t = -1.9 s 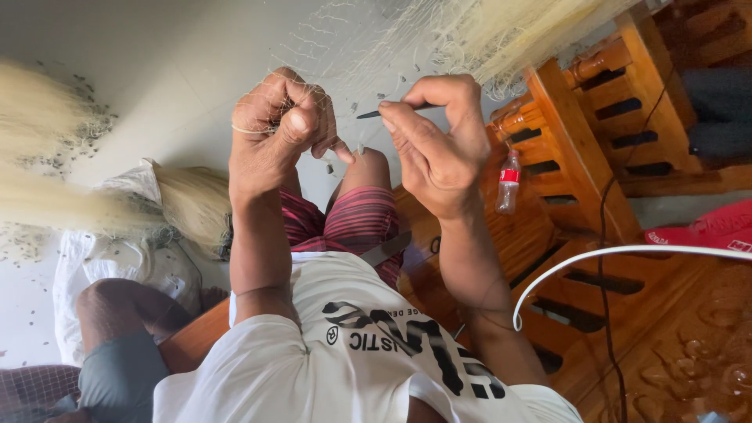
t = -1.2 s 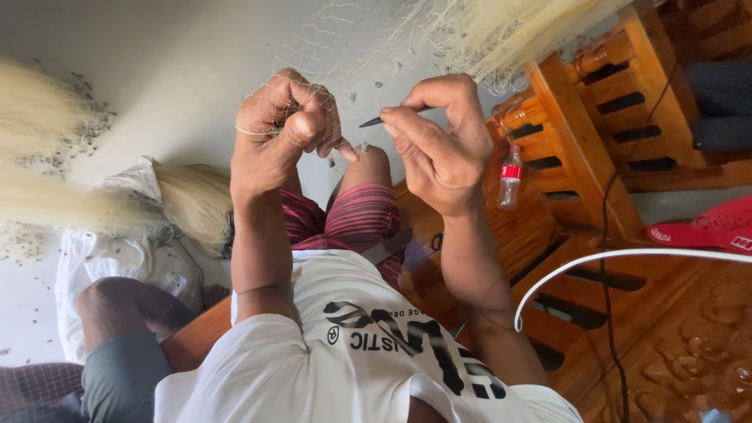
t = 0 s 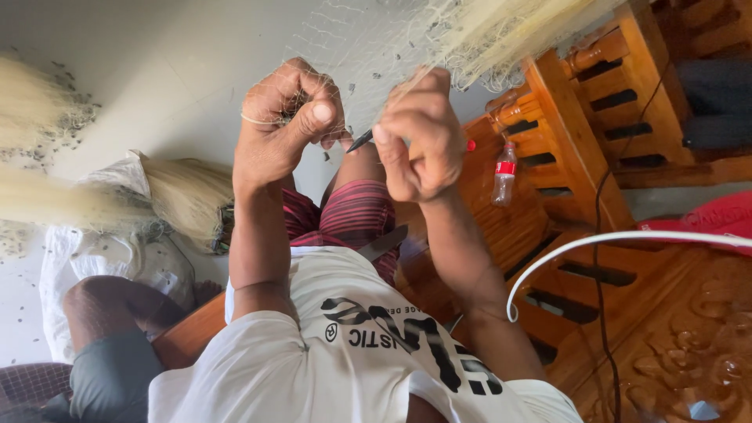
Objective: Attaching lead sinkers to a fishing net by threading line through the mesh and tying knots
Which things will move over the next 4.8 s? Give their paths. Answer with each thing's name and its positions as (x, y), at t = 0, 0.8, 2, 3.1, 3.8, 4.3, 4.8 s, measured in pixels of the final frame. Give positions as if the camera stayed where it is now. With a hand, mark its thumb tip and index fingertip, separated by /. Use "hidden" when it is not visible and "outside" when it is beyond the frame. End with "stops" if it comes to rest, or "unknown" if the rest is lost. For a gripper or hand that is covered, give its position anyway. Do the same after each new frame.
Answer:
dark netting needle: (369, 136) (347, 141) (373, 197) (463, 174) (373, 197) (380, 189) (397, 136)
pale fishing net with lead sinkers: (338, 65) (327, 67) (328, 63) (326, 74) (321, 71) (316, 72) (323, 76)
left hand: (331, 104)/(322, 118) (337, 90)/(331, 107) (350, 114)/(297, 105) (353, 123)/(294, 119) (346, 115)/(283, 113) (341, 109)/(282, 112) (345, 115)/(288, 115)
right hand: (385, 127)/(386, 125) (350, 152)/(329, 133) (357, 195)/(347, 190) (438, 185)/(423, 175) (351, 196)/(342, 193) (358, 188)/(348, 184) (402, 148)/(394, 121)

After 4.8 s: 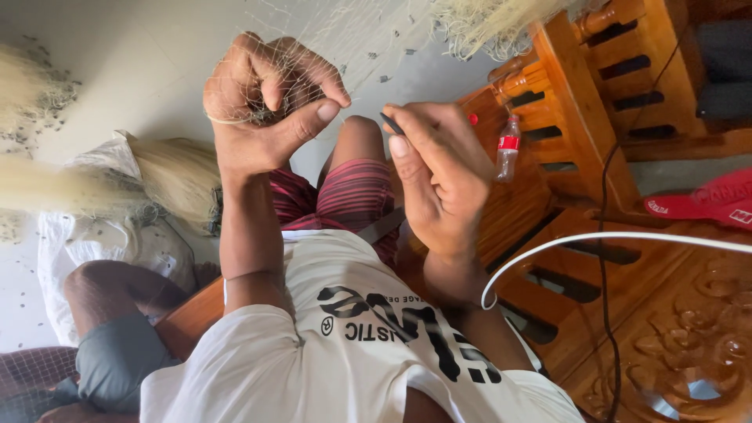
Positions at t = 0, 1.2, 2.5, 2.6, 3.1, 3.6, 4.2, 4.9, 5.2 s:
dark netting needle: (394, 125) (364, 115) (373, 111) (373, 112) (370, 113) (402, 104) (405, 109) (383, 164) (363, 221)
pale fishing net with lead sinkers: (308, 56) (307, 67) (303, 70) (303, 71) (301, 74) (307, 82) (308, 85) (299, 80) (293, 74)
left hand: (336, 101)/(271, 103) (344, 106)/(279, 111) (346, 106)/(277, 113) (346, 105)/(277, 114) (344, 108)/(277, 114) (348, 104)/(287, 123) (353, 112)/(291, 127) (344, 108)/(282, 120) (341, 100)/(280, 118)
right hand: (400, 139)/(391, 106) (376, 127)/(368, 103) (380, 112)/(374, 98) (381, 111)/(372, 98) (384, 107)/(371, 99) (403, 86)/(372, 103) (393, 95)/(377, 106) (370, 166)/(359, 164) (363, 210)/(358, 210)

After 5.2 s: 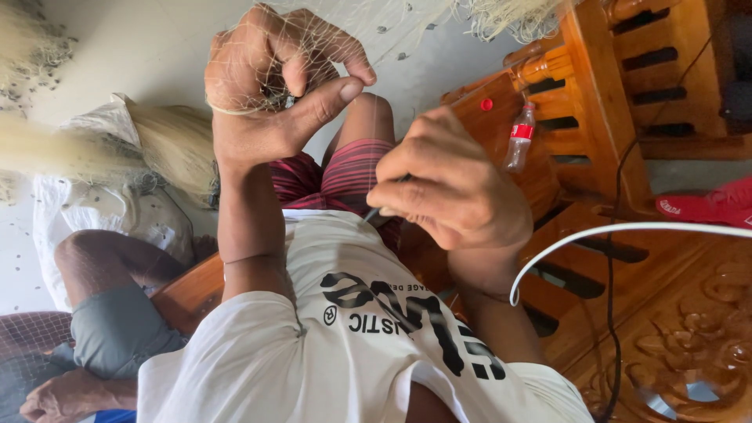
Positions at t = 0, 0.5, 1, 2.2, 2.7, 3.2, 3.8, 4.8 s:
dark netting needle: (378, 207) (383, 231) (404, 252) hidden (512, 116) (422, 41) (398, 65) (281, 295)
pale fishing net with lead sinkers: (313, 38) (308, 37) (298, 29) (284, 27) (299, 5) (291, 21) (304, 41) (326, 36)
left hand: (363, 71)/(295, 88) (359, 67)/(293, 80) (369, 55)/(296, 72) (348, 45)/(273, 58) (315, 32)/(259, 60) (317, 43)/(254, 70) (331, 67)/(264, 86) (337, 67)/(278, 84)
right hand: (379, 195)/(373, 194) (387, 225)/(372, 238) (412, 253)/(384, 256) (543, 299)/(531, 286) (516, 119)/(520, 110) (438, 41)/(422, 29) (410, 61)/(418, 45) (302, 278)/(280, 270)

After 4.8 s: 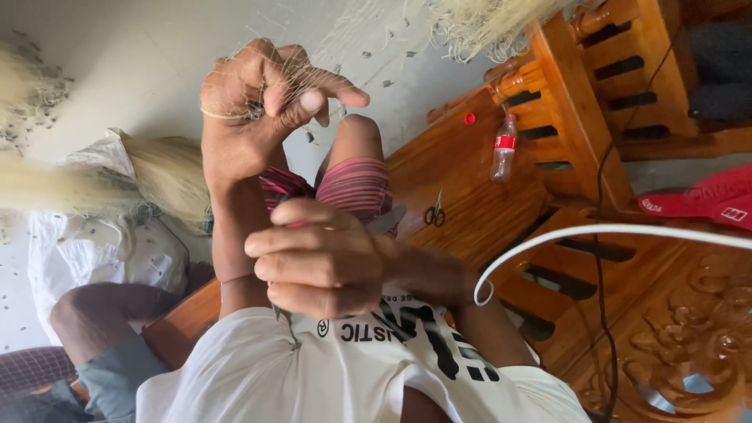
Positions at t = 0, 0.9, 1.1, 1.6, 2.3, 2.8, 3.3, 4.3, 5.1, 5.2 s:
dark netting needle: (280, 305) (450, 144) (443, 141) (424, 137) (439, 204) (397, 224) (392, 189) (379, 95) stops
pale fishing net with lead sinkers: (311, 65) (306, 62) (309, 62) (306, 63) (290, 70) (299, 72) (318, 57) (285, 57) (287, 68) (286, 67)
left hand: (323, 91)/(269, 109) (324, 86)/(271, 112) (331, 84)/(277, 107) (327, 83)/(279, 114) (315, 91)/(260, 112) (327, 106)/(274, 120) (337, 129)/(278, 100) (312, 91)/(255, 101) (323, 100)/(264, 108) (321, 100)/(260, 112)
right hand: (300, 289)/(278, 282) (443, 155)/(451, 119) (452, 172)/(448, 162) (404, 137)/(401, 129) (416, 208)/(408, 201) (375, 222)/(359, 219) (296, 175)/(286, 149) (387, 96)/(378, 81) (407, 104)/(397, 101) (410, 95)/(394, 99)

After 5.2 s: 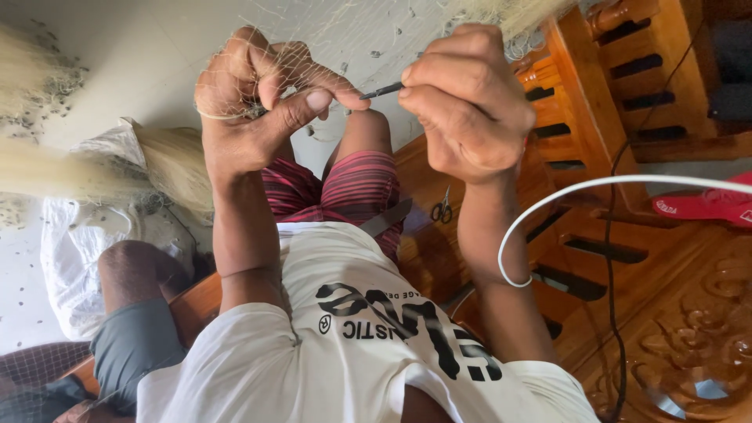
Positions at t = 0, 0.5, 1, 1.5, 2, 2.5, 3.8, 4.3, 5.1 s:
dark netting needle: (390, 88) (382, 84) (376, 89) (331, 155) (435, 118) (383, 81) (328, 157) (388, 115) (395, 188)
pale fishing net with lead sinkers: (294, 56) (282, 55) (283, 59) (290, 55) (281, 51) (278, 51) (291, 60) stops
left hand: (327, 90)/(267, 101) (318, 87)/(259, 97) (321, 88)/(261, 100) (322, 79)/(265, 96) (313, 79)/(255, 96) (311, 84)/(252, 99) (327, 82)/(274, 99) (319, 77)/(263, 98) (317, 76)/(263, 95)
right hand: (416, 85)/(401, 90) (407, 73)/(393, 82) (395, 96)/(388, 85) (328, 207)/(312, 208) (442, 123)/(430, 107) (392, 89)/(385, 69) (323, 184)/(317, 190) (368, 123)/(363, 114) (375, 193)/(368, 188)

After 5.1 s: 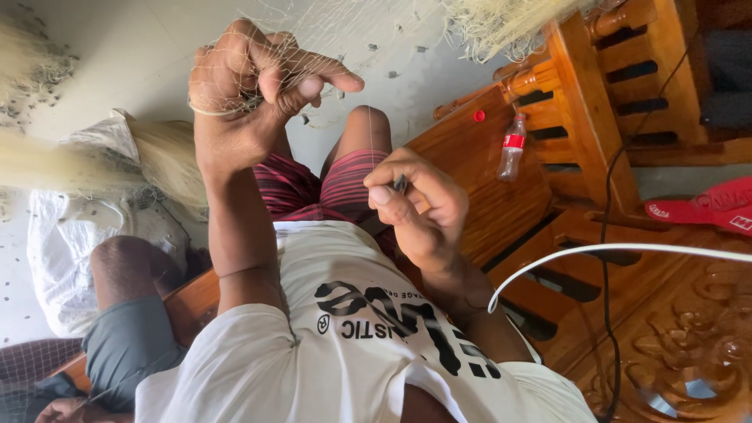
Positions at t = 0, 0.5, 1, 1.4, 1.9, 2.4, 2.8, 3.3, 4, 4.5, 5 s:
dark netting needle: (399, 186) (445, 211) (566, 221) (303, 196) (351, 120) (274, 106) (176, 166) (46, 163) (81, 232) (152, 236) (120, 237)
pale fishing net with lead sinkers: (294, 49) (299, 47) (330, 85) (294, 39) (335, 11) outside outside outside outside outside outside
left hand: (323, 69)/(267, 88) (329, 73)/(273, 90) (319, 111)/(284, 140) (287, 105)/(258, 95) (329, 119)/(299, 78) (214, 33)/(229, 1) outside (279, 78)/(227, 32) (248, 35)/(201, 14) (235, 23)/outside (267, 46)/(191, 3)
right hand: (379, 191)/(372, 186) (422, 222)/(417, 210) (524, 235)/(516, 234) (304, 205)/(297, 166) (355, 139)/(346, 99) (286, 128)/(275, 93) (194, 178)/(167, 142) (133, 192)/(53, 134) (135, 227)/(94, 213) (188, 232)/(161, 221) (146, 228)/(135, 221)

